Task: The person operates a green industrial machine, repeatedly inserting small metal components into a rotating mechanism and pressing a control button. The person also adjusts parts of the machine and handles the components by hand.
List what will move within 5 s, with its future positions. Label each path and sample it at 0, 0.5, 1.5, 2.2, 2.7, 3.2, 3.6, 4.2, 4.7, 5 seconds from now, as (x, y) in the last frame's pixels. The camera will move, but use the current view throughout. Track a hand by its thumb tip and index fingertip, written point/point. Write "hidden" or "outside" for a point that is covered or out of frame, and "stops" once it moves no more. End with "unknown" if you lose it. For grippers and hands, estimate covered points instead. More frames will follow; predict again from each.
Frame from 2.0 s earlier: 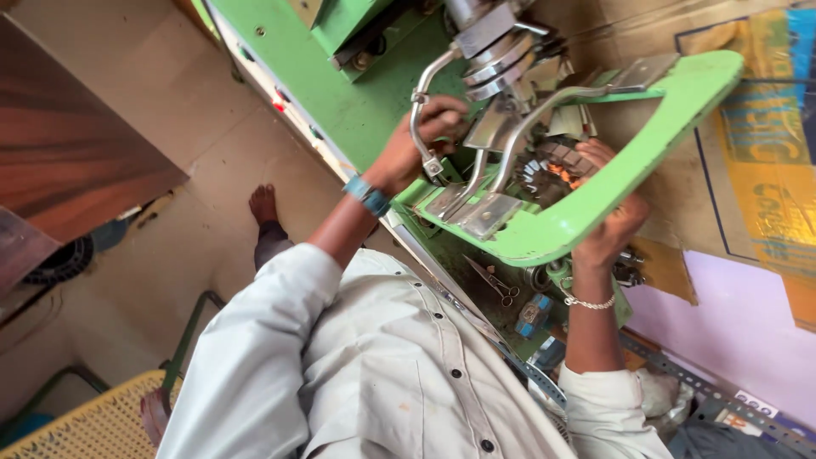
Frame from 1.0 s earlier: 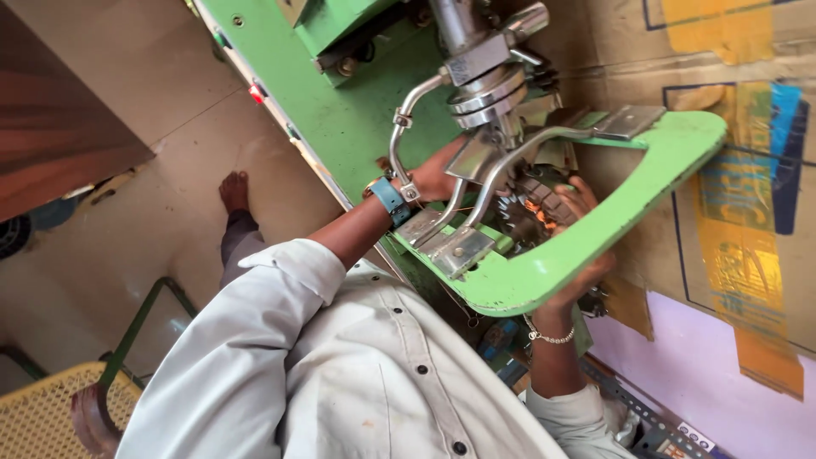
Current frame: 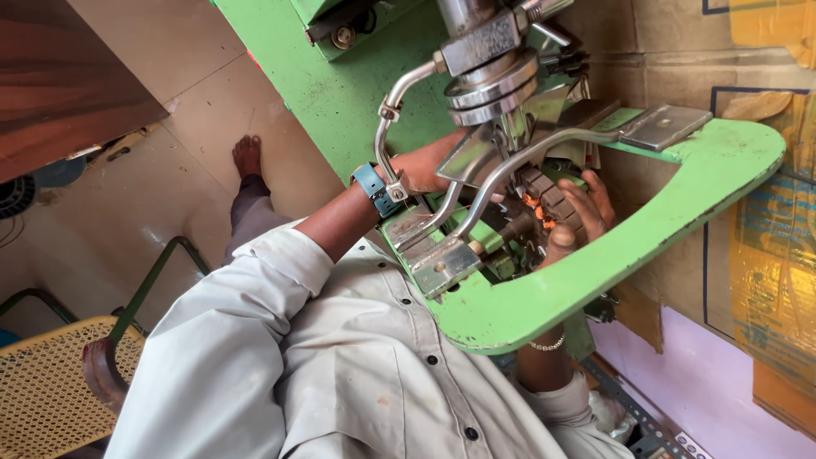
copper-wound stator core: (543, 201) (545, 204) (536, 207) (519, 166) (509, 173) (519, 173) (522, 178) (519, 180) (526, 169) (522, 167)
steel winding head with curved arm: (464, 64) (464, 64) (464, 64) (464, 64) (464, 64) (464, 64) (464, 64) (464, 64) (453, 34) (451, 15)
steel lever handle: hidden hidden hidden (533, 397) (506, 406) (509, 411) (489, 391) (505, 411) (527, 439) (527, 439)
left hand: (482, 186)/(492, 136) (479, 165)/(486, 137) (490, 193)/(497, 147) (469, 161)/(482, 149) (472, 152)/(477, 148) (469, 174)/(483, 169) (458, 143)/(475, 147) (428, 98)/(441, 102) outside outside
right hand: (558, 227)/(569, 188) (565, 250)/(572, 209) (566, 262)/(578, 227) (551, 407)/(535, 402) (508, 424)/(488, 413) (484, 398)/(462, 384) (481, 404)/(463, 394) (574, 358)/(580, 345) (514, 204)/(546, 188) (508, 222)/(546, 195)

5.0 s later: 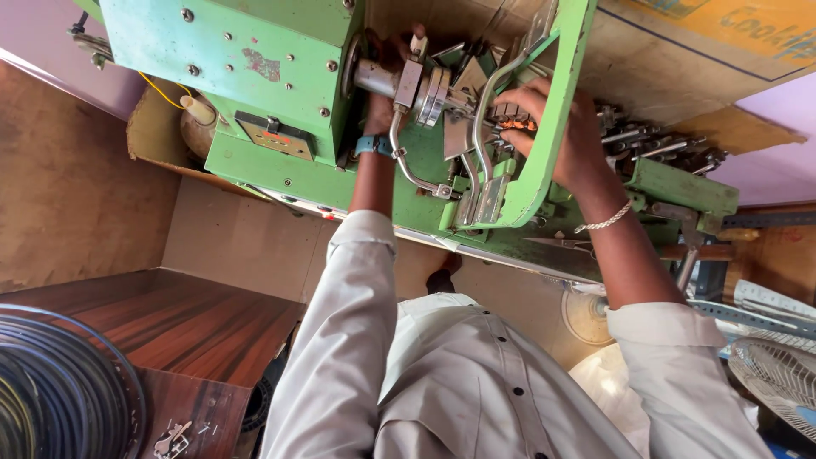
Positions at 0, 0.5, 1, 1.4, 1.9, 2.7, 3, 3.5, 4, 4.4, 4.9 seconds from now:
copper-wound stator core: (515, 117) (523, 114) (526, 121) (532, 117) (544, 126) (547, 113) (546, 108) (550, 115) (547, 109) (550, 102) (533, 102)
steel winding head with curved arm: (409, 88) (422, 85) (430, 87) (418, 91) (411, 99) (416, 95) (409, 97) (423, 81) stops
left hand: (397, 56)/(404, 39) (414, 137)/(398, 110) (466, 162)/(448, 151) (475, 235)/(478, 199) (444, 232)/(463, 202) (455, 230)/(470, 201) (454, 222)/(466, 201) (367, 250)/(362, 224) (276, 208)/(282, 200) (290, 203)/(278, 198) (304, 227)/(268, 220)
right hand: (508, 137)/(507, 104) (513, 137)/(516, 101) (526, 139)/(523, 100) (517, 139)/(513, 102) (518, 139)/(517, 109) (520, 139)/(527, 105) (521, 134)/(527, 105) (525, 137)/(531, 113) (524, 131)/(532, 104) stops

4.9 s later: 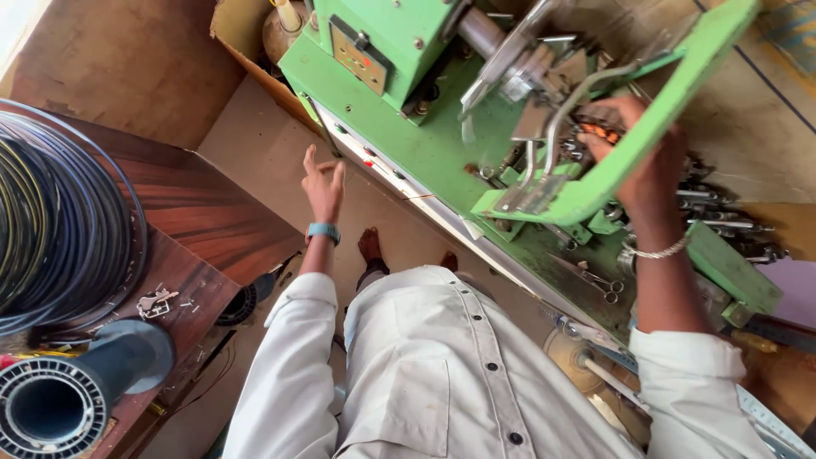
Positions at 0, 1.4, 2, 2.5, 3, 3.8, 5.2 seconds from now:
copper-wound stator core: (599, 129) (633, 84) (620, 76) (621, 80) (622, 84) (610, 85) (637, 87)
left hand: (342, 167)/(312, 149) (395, 309)/(379, 279) (418, 326)/(397, 301) (384, 309)/(381, 294) (387, 309)/(385, 303) (397, 314)/(395, 307) (415, 310)/(414, 304)
right hand: (583, 139)/(603, 115) (651, 89)/(643, 77) (645, 60)/(632, 54) unknown

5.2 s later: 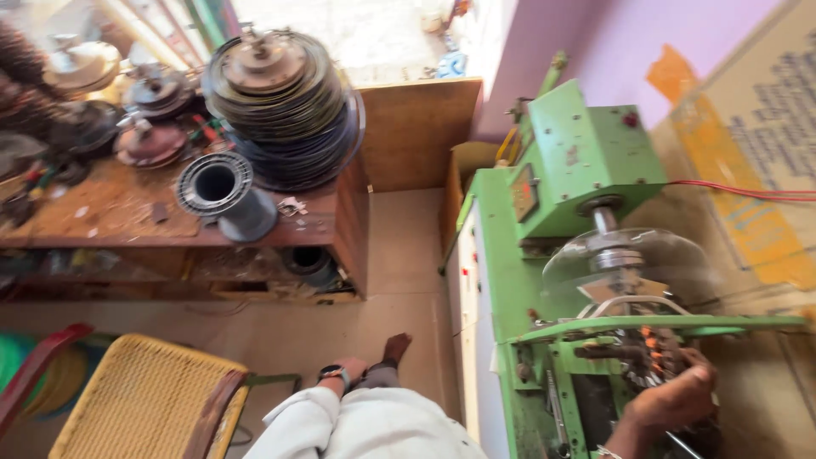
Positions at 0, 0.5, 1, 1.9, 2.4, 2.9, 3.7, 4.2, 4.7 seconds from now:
copper-wound stator core: (654, 353) (653, 354) (651, 355) (649, 355) (644, 352) (642, 352) (629, 374) (615, 352) (620, 373)
left hand: (366, 374)/(369, 373) (361, 373)/(364, 373) (358, 370)/(360, 369) (355, 369)/(360, 368) (357, 368)/(363, 367) (360, 366)/(364, 367) (357, 349)/(363, 350) (380, 334)/(387, 330) (392, 326)/(392, 324)
right hand: (700, 375)/(677, 357) (700, 379)/(676, 362) (696, 377)/(664, 355) (689, 377)/(669, 365) (686, 377)/(667, 361) (691, 371)/(663, 355) (673, 398)/(649, 378) (667, 391)/(638, 370) (679, 415)/(667, 396)

